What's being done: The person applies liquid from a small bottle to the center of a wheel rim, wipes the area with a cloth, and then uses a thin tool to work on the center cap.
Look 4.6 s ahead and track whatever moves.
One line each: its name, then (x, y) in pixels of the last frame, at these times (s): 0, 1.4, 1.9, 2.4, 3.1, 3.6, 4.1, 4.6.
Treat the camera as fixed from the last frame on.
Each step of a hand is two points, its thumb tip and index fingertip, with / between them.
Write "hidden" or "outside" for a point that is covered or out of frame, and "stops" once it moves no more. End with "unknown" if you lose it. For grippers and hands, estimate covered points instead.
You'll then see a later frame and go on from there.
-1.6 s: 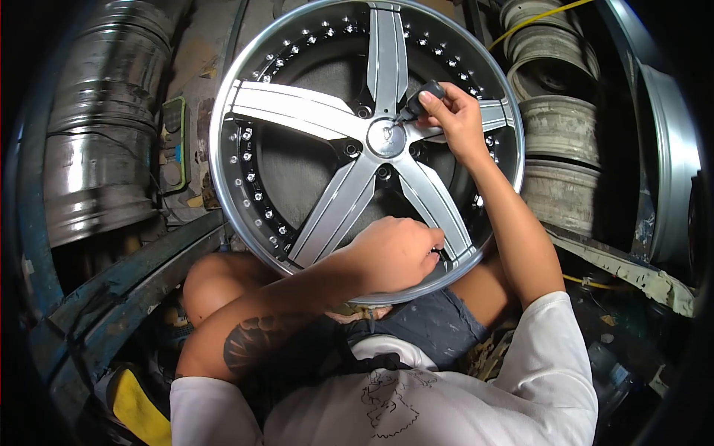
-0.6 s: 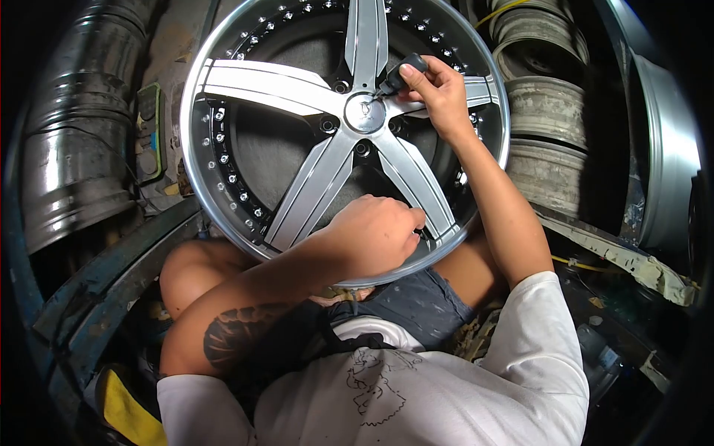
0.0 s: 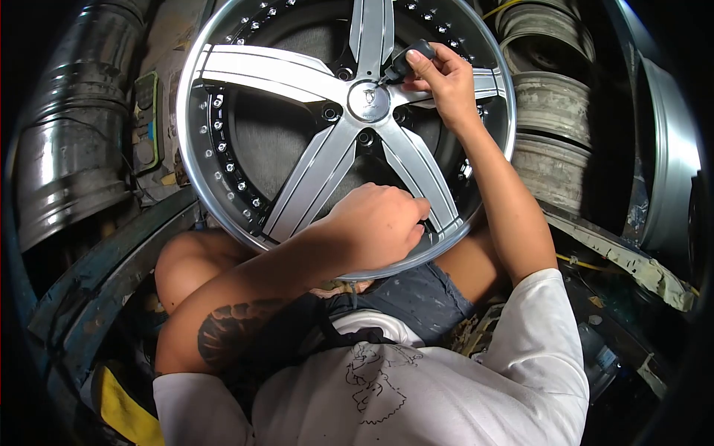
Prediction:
small dark needle-tip bottle: (408, 62) (396, 50) stops
right hand: (408, 55)/(406, 57) (396, 41)/(396, 46) stops

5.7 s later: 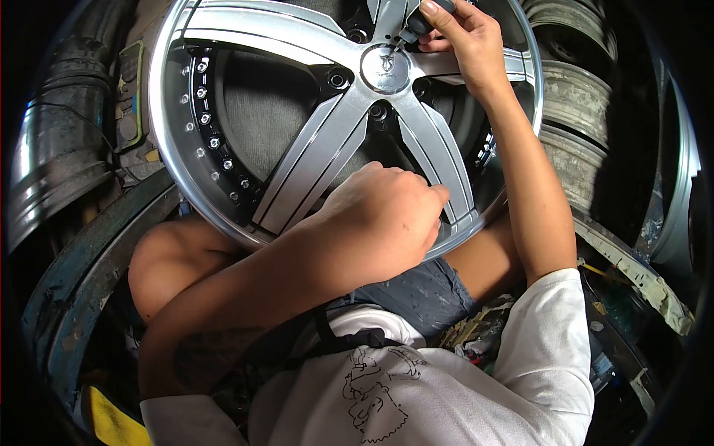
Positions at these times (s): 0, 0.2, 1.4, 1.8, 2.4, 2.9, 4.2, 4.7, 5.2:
small dark needle-tip bottle: (424, 18) (423, 17) (425, 18) (468, 22) (465, 55) (472, 64) (508, 293) (476, 345) (460, 363)
left hand: (426, 224)/(421, 211) (426, 224)/(421, 211) (427, 223)/(422, 211) (424, 222)/(425, 202) (452, 100)/(435, 30) (493, 106)/(477, 54) (502, 319)/(548, 238) (470, 366)/(513, 296) (461, 383)/(487, 319)
right hand: (424, 7)/(423, 11) (424, 6)/(424, 11) (427, 8)/(424, 8) (490, 8)/(465, 19) (492, 61)/(450, 47) (488, 86)/(434, 73) (493, 343)/(489, 333) (420, 314)/(422, 306) (468, 334)/(471, 331)

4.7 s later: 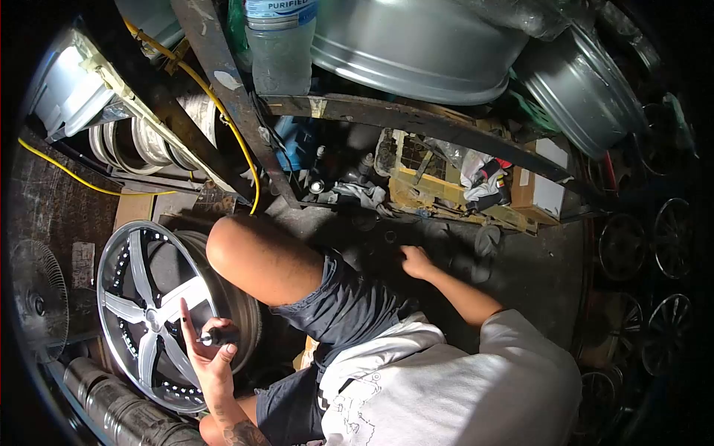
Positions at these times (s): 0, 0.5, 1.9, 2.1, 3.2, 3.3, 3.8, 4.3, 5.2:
small dark needle-tip bottle: (221, 336) (251, 346) (241, 348) (236, 351) (259, 389) (261, 409) outside (286, 417) (292, 421)
white rag: (477, 171) (477, 171) (496, 175) (499, 175) hidden hidden hidden hidden hidden
left hand: (240, 345)/(184, 301) (271, 354)/(210, 317) (254, 358)/(207, 324) (250, 361)/(204, 326) (275, 396)/(225, 385) (277, 413)/(228, 409) outside outside (440, 419)/(442, 420)
right hand: (401, 257)/(396, 250) (425, 201)/(424, 194) (529, 162)/(523, 149) (524, 165)/(516, 151) (270, 333)/(254, 333) (282, 385)/(255, 387) (304, 432)/(281, 433) (300, 416)/(279, 416) (306, 421)/(281, 419)

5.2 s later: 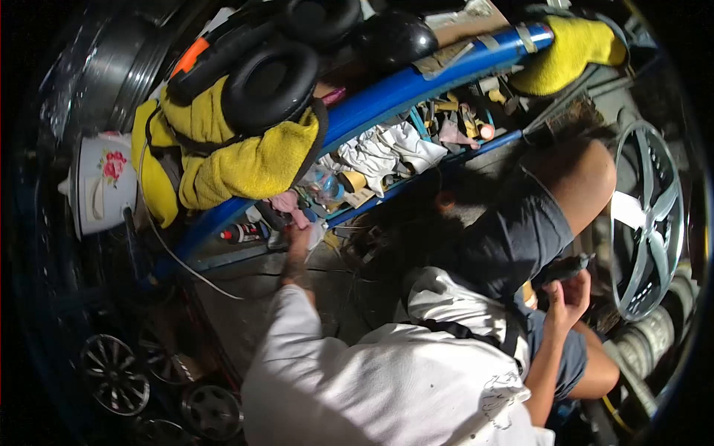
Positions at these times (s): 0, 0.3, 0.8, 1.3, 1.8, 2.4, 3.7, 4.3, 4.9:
small dark needle-tip bottle: (566, 268) (572, 268) (584, 282) (625, 309) (623, 326) (665, 286) (676, 267) (671, 254) (672, 235)
pink cloth: (290, 207) (288, 213) (544, 246) (619, 302) (624, 324) (628, 318) (644, 227) (647, 277) (656, 268)
left hand: (307, 219)/(302, 215) (275, 205)/(282, 204) (491, 164)/(498, 193) (637, 302)/(633, 300) (641, 321)/(632, 322) (666, 304)/(660, 303) (679, 277)/(678, 278) (673, 269)/(674, 263) (676, 253)/(674, 245)
right hand: (555, 282)/(575, 263) (558, 281)/(575, 263) (573, 300)/(586, 279) (618, 324)/(623, 308) (614, 333)/(623, 309) (649, 346)/(652, 324) (660, 234)/(660, 225) (681, 274)/(682, 259) (678, 275)/(678, 277)

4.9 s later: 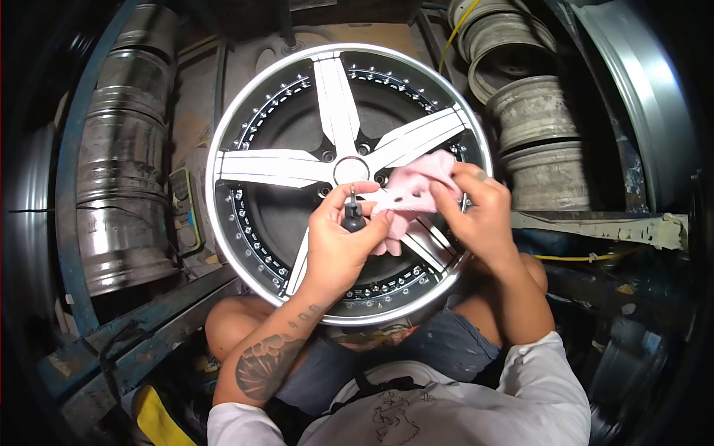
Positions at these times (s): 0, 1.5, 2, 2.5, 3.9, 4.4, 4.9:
small dark needle-tip bottle: (353, 216) (384, 261) (388, 263) (390, 264) (394, 260) stops
pink cloth: (415, 194) (377, 161) (366, 145) (364, 146) (369, 154) (368, 154) (357, 144)
left hand: (388, 212)/(378, 191) (409, 261)/(390, 254) (413, 260)/(398, 253) (413, 261)/(400, 254) (415, 260)/(402, 252) (417, 257)/(405, 249) (415, 258)/(405, 246)
right hand: (441, 184)/(444, 177) (391, 166)/(376, 163) (370, 163)/(364, 153) (373, 163)/(363, 152) (373, 176)/(363, 157) (376, 178)/(363, 158) (368, 157)/(354, 152)

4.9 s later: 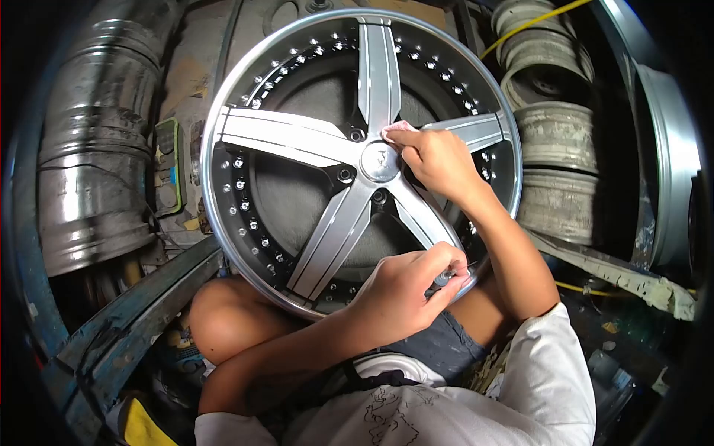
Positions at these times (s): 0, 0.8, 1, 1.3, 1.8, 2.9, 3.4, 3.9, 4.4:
small dark needle-tip bottle: (442, 280) (449, 281) (448, 282) (444, 284) (439, 282) (357, 180) (406, 200) hidden hidden
pink cloth: (398, 130) (399, 135) (393, 135) (402, 136) (400, 133) (420, 219) (465, 191) (399, 130) (378, 132)
left hand: (460, 282)/(455, 270) (468, 284)/(466, 270) (468, 286)/(466, 271) (464, 284)/(463, 270) (463, 285)/(458, 270) (422, 181)/(397, 137) (435, 196)/(430, 165) (455, 258)/(474, 238) (455, 264)/(460, 251)
right hand: (409, 148)/(391, 138) (408, 150)/(393, 138) (403, 153)/(391, 140) (413, 152)/(396, 138) (410, 148)/(390, 134) (450, 204)/(418, 175) (511, 161)/(454, 124) (412, 140)/(401, 131) (388, 143)/(377, 132)

